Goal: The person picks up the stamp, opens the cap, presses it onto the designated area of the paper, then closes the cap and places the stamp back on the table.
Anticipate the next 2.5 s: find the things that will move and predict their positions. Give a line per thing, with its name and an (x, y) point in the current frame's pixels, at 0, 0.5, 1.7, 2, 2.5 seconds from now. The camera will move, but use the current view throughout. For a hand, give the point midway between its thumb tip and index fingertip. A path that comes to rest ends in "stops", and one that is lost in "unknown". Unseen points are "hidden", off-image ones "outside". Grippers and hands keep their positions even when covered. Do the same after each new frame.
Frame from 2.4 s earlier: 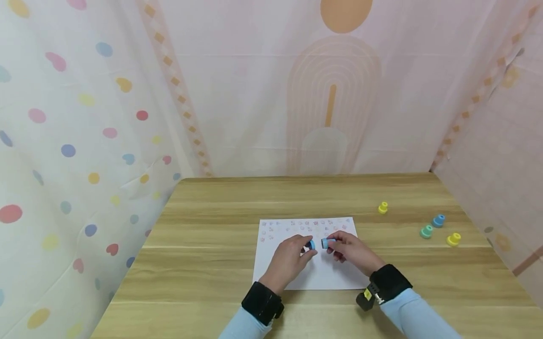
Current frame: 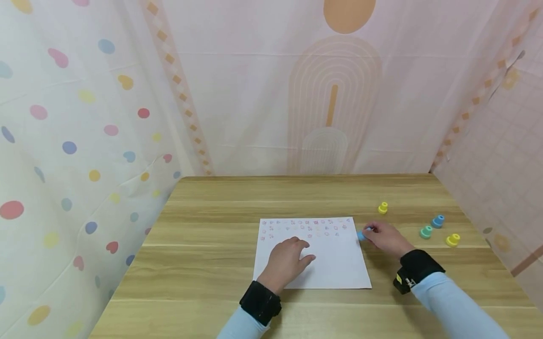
blue stamp: (366, 234) (393, 228) (401, 233) (401, 233) hidden
blue stamp cap: (361, 236) hidden (401, 236) (401, 236) hidden
right hand: (349, 231) (377, 229) (384, 215) (377, 203) (370, 203)

